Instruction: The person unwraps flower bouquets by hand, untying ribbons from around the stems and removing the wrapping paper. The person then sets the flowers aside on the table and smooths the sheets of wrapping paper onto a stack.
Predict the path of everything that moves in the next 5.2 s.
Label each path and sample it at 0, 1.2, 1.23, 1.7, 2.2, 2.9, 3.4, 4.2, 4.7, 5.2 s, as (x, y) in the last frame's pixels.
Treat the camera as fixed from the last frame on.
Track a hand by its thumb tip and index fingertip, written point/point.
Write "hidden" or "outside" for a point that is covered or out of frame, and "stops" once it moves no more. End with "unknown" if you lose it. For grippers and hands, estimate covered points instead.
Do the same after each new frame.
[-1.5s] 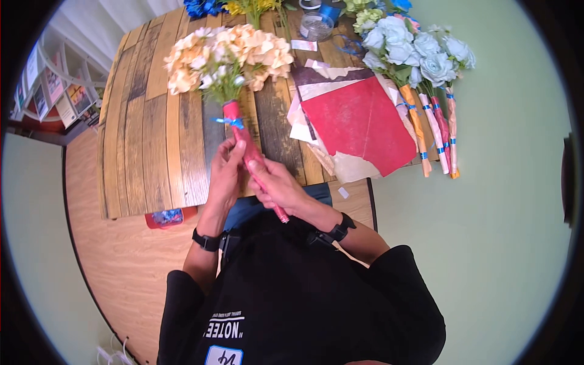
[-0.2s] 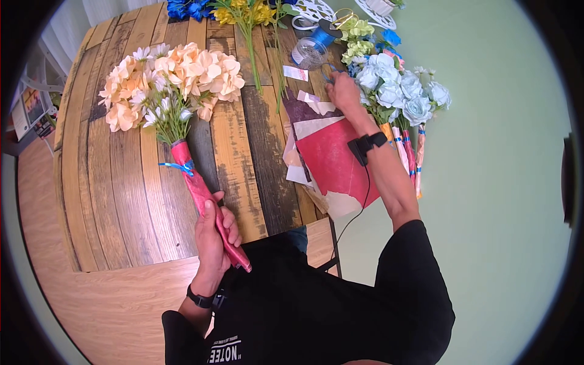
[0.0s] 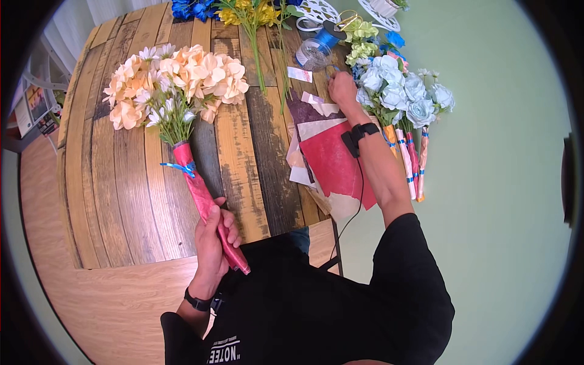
peach and white bouquet wrapped in red paper: (186, 164) (188, 168) (188, 169) (189, 167) (190, 163) (191, 163) (186, 179) (185, 184) stops
thin blue ribbon: (334, 72) (240, 231) (239, 232) (249, 237) (247, 237) (249, 246) (231, 251) (225, 257) (236, 253) (228, 254)
left hand: (212, 206)/(223, 200) (223, 231)/(229, 211) (223, 231)/(229, 211) (227, 224)/(232, 208) (230, 220)/(234, 206) (227, 226)/(223, 209) (212, 252)/(204, 236) (203, 256)/(183, 240) (204, 259)/(190, 244) (198, 258)/(195, 248)
right hand: (331, 79)/(334, 76) (252, 215)/(248, 222) (253, 216)/(248, 223) (249, 226)/(246, 207) (251, 222)/(244, 212) (241, 223)/(240, 218) (228, 231)/(241, 245) (233, 242)/(235, 240) (229, 239)/(234, 237) (238, 234)/(243, 226)

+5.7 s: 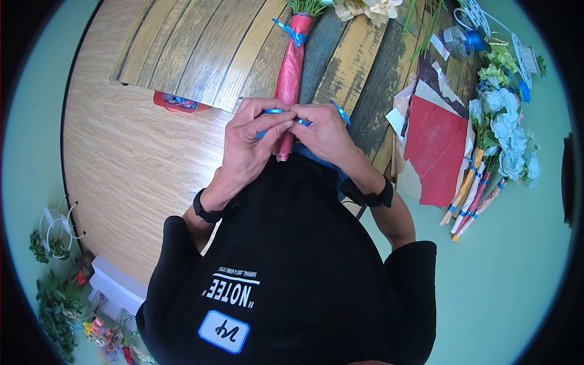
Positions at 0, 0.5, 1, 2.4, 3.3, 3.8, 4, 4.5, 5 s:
thin blue ribbon: (300, 120) (302, 125) (308, 119) (302, 121) (304, 121) (307, 122) (325, 127) (304, 124) (301, 122)
left hand: (286, 125)/(292, 112) (272, 104)/(277, 91) (248, 116)/(235, 120) (242, 100)/(251, 100) (253, 114)/(253, 101) (255, 130)/(260, 114) (259, 128)/(258, 123) (255, 110)/(252, 116) (258, 109)/(260, 113)
right hand: (285, 125)/(285, 115) (280, 126)/(280, 113) (286, 118)/(285, 110) (303, 119)/(304, 108) (317, 125)/(320, 132) (318, 124)/(321, 133) (316, 128)/(319, 130) (316, 124)/(323, 129) (311, 126)/(315, 126)

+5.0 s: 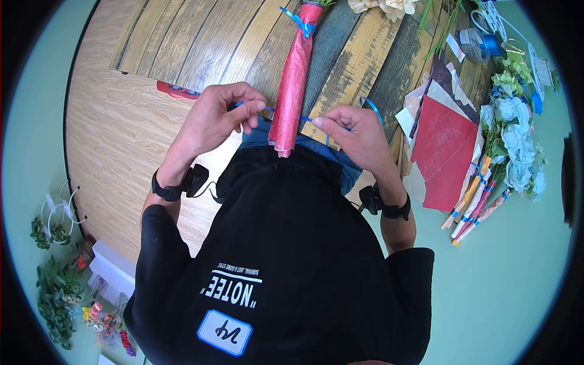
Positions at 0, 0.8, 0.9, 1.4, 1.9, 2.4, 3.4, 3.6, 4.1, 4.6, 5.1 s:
peach and white bouquet wrapped in red paper: (305, 34) (305, 35) (305, 36) (305, 34) (295, 31) (290, 26) (281, 20) (277, 19) (274, 16) stops
thin blue ribbon: (306, 119) (309, 117) (313, 118) (296, 117) (285, 121) (273, 116) (283, 111) (279, 103) (248, 98) (239, 97) (241, 97)
left hand: (260, 103)/(262, 107) (297, 111)/(307, 82) (297, 112)/(306, 78) (303, 142)/(281, 104) (271, 126)/(263, 96) (265, 118)/(262, 84) (243, 102)/(242, 78) (235, 100)/(234, 77) (226, 99)/(223, 73) (223, 92)/(226, 87) (223, 93)/(227, 86)
right hand: (316, 123)/(321, 123) (288, 124)/(287, 117) (288, 122)/(288, 117) (307, 122)/(304, 115) (305, 135)/(300, 124) (289, 131)/(286, 119) (321, 119)/(315, 102) (318, 104)/(313, 89) (260, 112)/(251, 86) (205, 87)/(210, 83) (204, 89)/(209, 84)

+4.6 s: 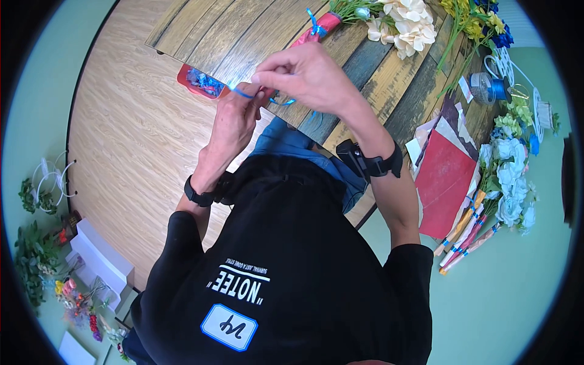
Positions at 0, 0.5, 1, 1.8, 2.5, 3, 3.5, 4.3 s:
peach and white bouquet wrapped in red paper: (316, 33) (314, 33) (313, 31) (314, 30) (315, 43) (338, 70) (381, 62) (383, 68)
thin blue ribbon: (278, 101) (279, 102) (273, 98) (284, 101) (318, 72) (287, 64) (270, 62) (281, 101)
left hand: (262, 93)/(265, 90) (261, 95)/(265, 89) (259, 89)/(262, 87) (265, 85)/(266, 73) (259, 97)/(261, 82) (281, 121)/(279, 95) (282, 115)/(279, 87) (298, 103)/(302, 85)
right hand: (255, 83)/(257, 81) (250, 86)/(252, 83) (258, 78)/(256, 77) (271, 72)/(269, 70) (333, 14)/(328, 11) outside outside outside

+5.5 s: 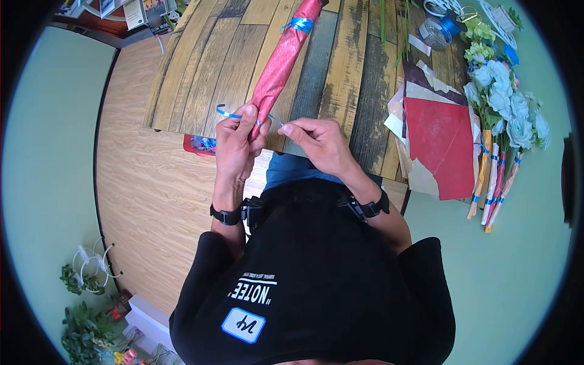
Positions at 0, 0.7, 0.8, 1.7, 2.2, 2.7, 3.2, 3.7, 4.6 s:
peach and white bouquet wrapped in red paper: (298, 28) (325, 29) (329, 30) (372, 78) (381, 75) (352, 92) (334, 55) (305, 28) (284, 10)
thin blue ribbon: (274, 120) (286, 111) (290, 110) (296, 137) (304, 109) (288, 80) (281, 95) (265, 105) (261, 96)
left hand: (249, 104)/(266, 115) (259, 101)/(281, 107) (262, 101)/(284, 105) (307, 127)/(313, 101) (312, 121)/(301, 89) (306, 124)/(307, 101) (281, 110)/(279, 95) (256, 97)/(268, 90) (244, 88)/(265, 90)
right hand: (286, 128)/(283, 131) (297, 111)/(286, 122) (299, 109)/(289, 120) (318, 112)/(314, 123) (299, 83)/(302, 97) (257, 19)/(258, 31) (325, 103)/(318, 106) (279, 89)/(277, 85) (272, 95)/(270, 101)

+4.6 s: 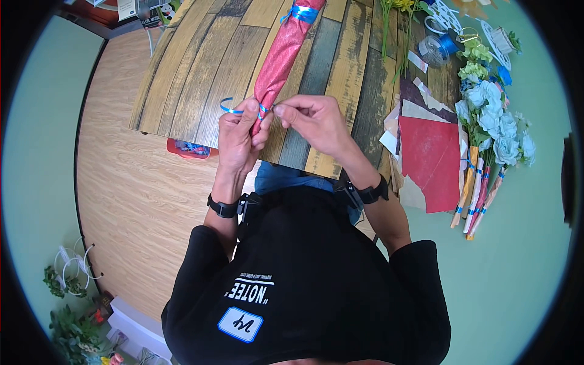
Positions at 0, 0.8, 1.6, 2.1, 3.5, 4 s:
peach and white bouquet wrapped in red paper: (300, 19) (363, 68) (369, 80) (342, 66) (330, 18) (388, 80)
thin blue ribbon: (266, 109) (283, 141) (283, 102) (276, 93) (289, 105) (298, 146)
left hand: (250, 100)/(269, 103) (293, 121)/(299, 99) (299, 127)/(301, 106) (284, 120)/(283, 104) (268, 88)/(279, 86) (311, 121)/(319, 98)
right hand: (278, 109)/(274, 114) (299, 104)/(296, 117) (248, 46)/(251, 60) (322, 121)/(314, 122) (300, 120)/(294, 122) (323, 105)/(314, 113)

